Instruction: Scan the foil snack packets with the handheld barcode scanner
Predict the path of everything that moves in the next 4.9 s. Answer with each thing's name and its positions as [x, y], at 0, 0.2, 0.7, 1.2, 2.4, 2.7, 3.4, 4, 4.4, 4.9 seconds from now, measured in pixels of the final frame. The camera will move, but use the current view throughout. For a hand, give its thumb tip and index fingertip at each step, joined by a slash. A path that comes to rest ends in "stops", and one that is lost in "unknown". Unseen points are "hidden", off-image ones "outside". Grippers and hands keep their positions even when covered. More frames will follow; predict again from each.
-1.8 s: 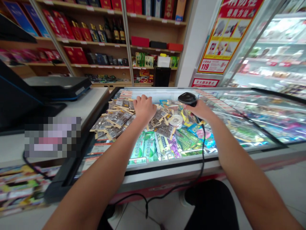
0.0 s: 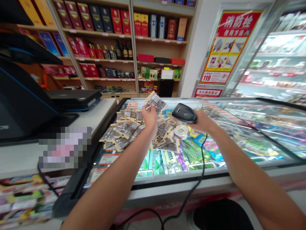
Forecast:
black and yellow barcode scanner: [185, 114] [185, 115] [209, 107] [214, 115] [227, 112] [216, 113] [206, 120] [202, 117] [203, 118] [212, 124]
brown foil snack packet: [156, 102] [156, 103] [158, 111] hidden hidden hidden hidden hidden hidden hidden
brown foil snack packet: hidden hidden hidden hidden [186, 122] [180, 120] [164, 117] [156, 112] hidden hidden
left hand: [152, 105]/[150, 105] [154, 105]/[151, 106] [156, 111]/[155, 108] [162, 112]/[162, 109] [181, 127]/[182, 120] unknown
right hand: [187, 123]/[187, 121] [186, 124]/[185, 122] [206, 114]/[209, 114] [205, 122]/[211, 122] [233, 99]/[223, 108] [216, 103]/[209, 109] [205, 114]/[200, 124] [201, 112]/[198, 121] [200, 112]/[199, 121] [207, 121]/[210, 127]

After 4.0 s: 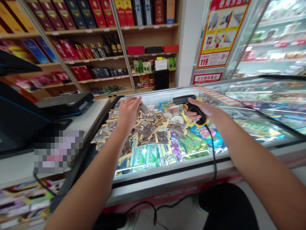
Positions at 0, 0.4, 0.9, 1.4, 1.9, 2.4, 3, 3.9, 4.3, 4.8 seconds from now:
black and yellow barcode scanner: [190, 106] [193, 107] [202, 112] [200, 114] [201, 112] [220, 97] [240, 98] [178, 117] [177, 119] [179, 111]
brown foil snack packet: hidden hidden [172, 127] [160, 125] [159, 125] hidden hidden hidden hidden hidden
left hand: [136, 107]/[144, 102] [131, 120]/[143, 113] [175, 132]/[175, 122] [156, 129]/[159, 121] [152, 128]/[156, 121] [188, 130]/[188, 119] [196, 127]/[190, 120] [146, 126]/[146, 114] [147, 130]/[152, 116] [143, 123]/[145, 112]
right hand: [188, 101]/[187, 111] [188, 101]/[189, 110] [196, 109]/[201, 116] [196, 115]/[200, 121] [197, 112]/[202, 118] [219, 86]/[216, 95] [255, 94]/[245, 99] [186, 123]/[185, 124] [185, 130]/[182, 127] [179, 119]/[178, 120]

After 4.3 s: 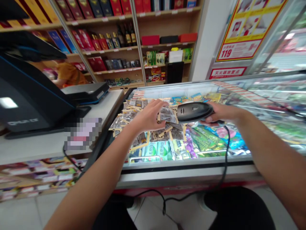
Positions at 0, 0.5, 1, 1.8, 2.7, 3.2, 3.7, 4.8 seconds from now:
black and yellow barcode scanner: [197, 112] [200, 104] [188, 106] hidden [188, 111] [190, 107] [176, 99] [143, 94]
brown foil snack packet: [167, 115] [162, 109] hidden hidden hidden hidden hidden hidden
left hand: [163, 121]/[169, 108] [159, 114]/[162, 103] [148, 110]/[139, 107] [153, 104]/[139, 76] [129, 83]/[141, 106] [169, 114]/[170, 121] [164, 100]/[165, 104] [139, 85]/[148, 93]
right hand: [207, 124]/[203, 121] [201, 113]/[197, 114] [186, 113]/[188, 110] [170, 102]/[175, 77] [191, 86]/[196, 97] [182, 104]/[187, 108] [176, 101]/[173, 98] [171, 124]/[170, 114]

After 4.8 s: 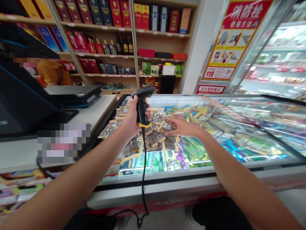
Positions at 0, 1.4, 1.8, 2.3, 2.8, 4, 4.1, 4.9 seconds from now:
black and yellow barcode scanner: [142, 104] [165, 131] [156, 122] [157, 125] [155, 124] [151, 122] [151, 122] [147, 122]
brown foil snack packet: [167, 127] [188, 112] hidden hidden hidden hidden hidden hidden
brown foil snack packet: hidden hidden hidden [170, 121] [187, 106] [186, 108] [186, 107] hidden
left hand: [138, 95]/[147, 103] [168, 130]/[171, 136] [157, 118]/[164, 125] [159, 121]/[164, 126] [153, 119]/[164, 126] [147, 116]/[158, 123] [147, 116]/[158, 123] [144, 115]/[154, 122]
right hand: [166, 134]/[164, 124] [187, 106]/[189, 109] unknown

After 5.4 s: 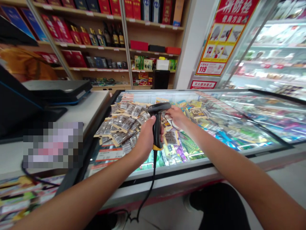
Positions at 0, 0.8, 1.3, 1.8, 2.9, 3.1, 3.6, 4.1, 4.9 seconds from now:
black and yellow barcode scanner: [157, 121] [160, 124] [155, 120] [154, 120] [150, 118] [149, 118] [148, 117] [149, 117] [159, 124]
brown foil snack packet: [167, 117] [172, 102] [193, 112] [193, 112] hidden hidden hidden hidden hidden
brown foil snack packet: hidden hidden [165, 120] [165, 119] [174, 109] [173, 109] [185, 111] [188, 114] hidden
brown foil snack packet: hidden hidden hidden hidden hidden hidden hidden [158, 120] [172, 105]
left hand: [156, 115]/[161, 128] [161, 118]/[163, 127] [155, 114]/[160, 124] [151, 114]/[157, 123] [146, 112]/[157, 118] [146, 111]/[156, 118] [146, 110]/[155, 115] [147, 111]/[155, 118] [159, 116]/[164, 125]
right hand: [162, 109]/[164, 110] [173, 105]/[175, 105] [194, 108]/[195, 105] [155, 122]/[161, 116] [176, 106]/[170, 107] [174, 106]/[170, 107] [181, 115]/[185, 110] [157, 122]/[161, 124] [172, 108]/[177, 108]

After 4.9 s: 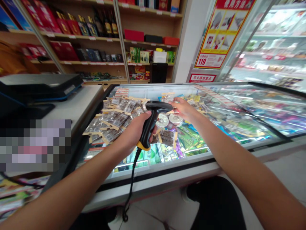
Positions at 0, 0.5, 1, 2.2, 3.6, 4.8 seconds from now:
black and yellow barcode scanner: [152, 120] [148, 119] [145, 115] [153, 123] [140, 114] [141, 111]
brown foil snack packet: [168, 100] [179, 99] hidden hidden hidden hidden
brown foil snack packet: [167, 137] [167, 137] [167, 137] [169, 105] hidden hidden
brown foil snack packet: hidden hidden hidden hidden [157, 108] [176, 104]
left hand: [152, 112]/[157, 121] [148, 111]/[154, 121] [142, 108]/[150, 116] [155, 113]/[159, 125] [138, 105]/[146, 112] [140, 101]/[148, 113]
right hand: [167, 103]/[173, 103] [182, 97]/[184, 98] [170, 106]/[170, 106] [171, 105]/[174, 106] [156, 106]/[157, 104] [176, 103]/[177, 99]

